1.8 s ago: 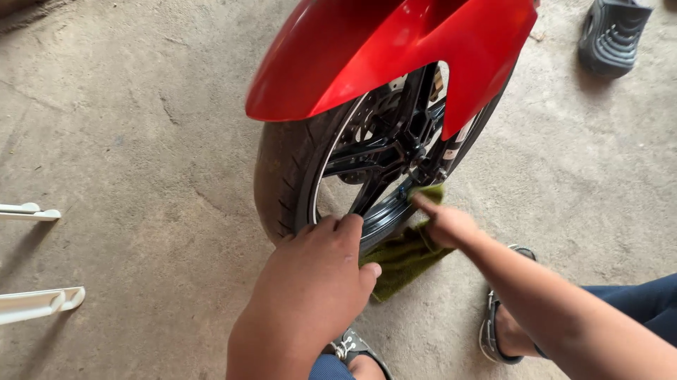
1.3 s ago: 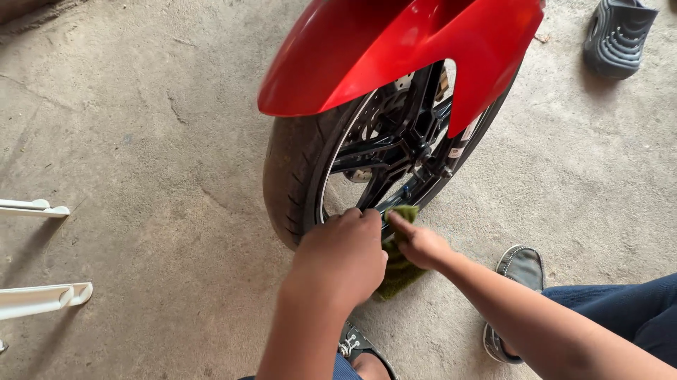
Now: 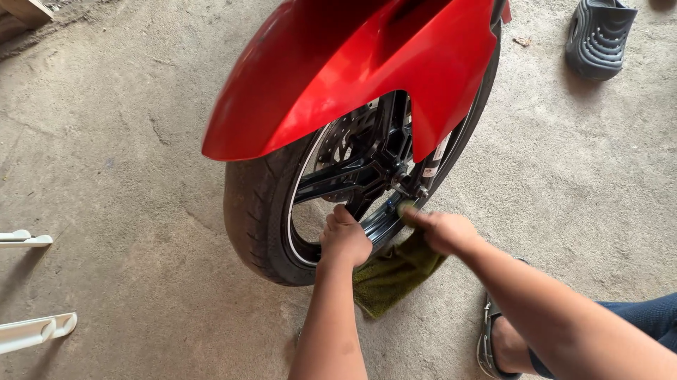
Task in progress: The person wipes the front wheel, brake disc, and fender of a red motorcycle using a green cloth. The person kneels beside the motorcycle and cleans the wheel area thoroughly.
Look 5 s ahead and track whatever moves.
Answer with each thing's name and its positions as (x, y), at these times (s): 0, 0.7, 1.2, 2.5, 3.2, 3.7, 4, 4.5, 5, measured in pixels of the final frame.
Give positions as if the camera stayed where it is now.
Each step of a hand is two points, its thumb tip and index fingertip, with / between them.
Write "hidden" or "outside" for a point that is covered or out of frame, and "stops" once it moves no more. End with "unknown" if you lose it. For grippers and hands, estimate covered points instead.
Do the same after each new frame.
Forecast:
green cloth: (397, 270) (384, 251) (382, 243) (389, 226) (396, 235) (414, 240) (407, 232) stops
right hand: (427, 228)/(400, 215) (391, 199)/(399, 179) (389, 203)/(403, 174) (400, 201)/(400, 182) (399, 219)/(405, 180) (421, 213)/(420, 191) (412, 197)/(417, 186) (419, 186)/(416, 175) (420, 184)/(417, 179)

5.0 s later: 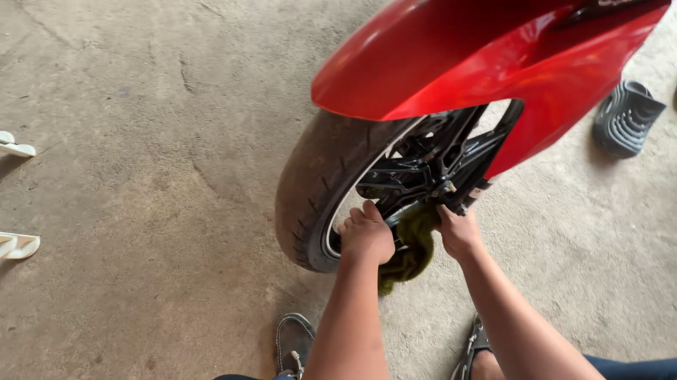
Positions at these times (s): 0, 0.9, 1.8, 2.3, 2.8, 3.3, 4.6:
green cloth: (413, 247) (402, 247) (401, 238) (397, 244) (410, 241) (408, 248) (404, 256)
right hand: (440, 206)/(436, 200) (413, 225)/(420, 207) (413, 215)/(410, 196) (404, 226)/(391, 203) (451, 216)/(447, 206) (434, 237)/(425, 213) (426, 241)/(417, 229)

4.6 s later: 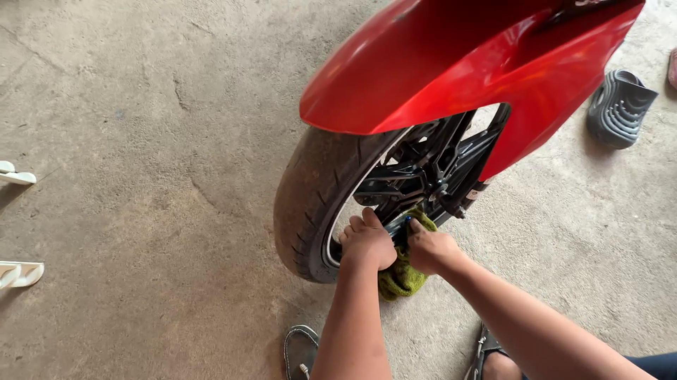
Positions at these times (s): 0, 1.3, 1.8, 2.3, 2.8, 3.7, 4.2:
right hand: (426, 245)/(417, 233) (429, 240)/(422, 229) (433, 243)/(428, 239) (436, 247)/(432, 249) stops

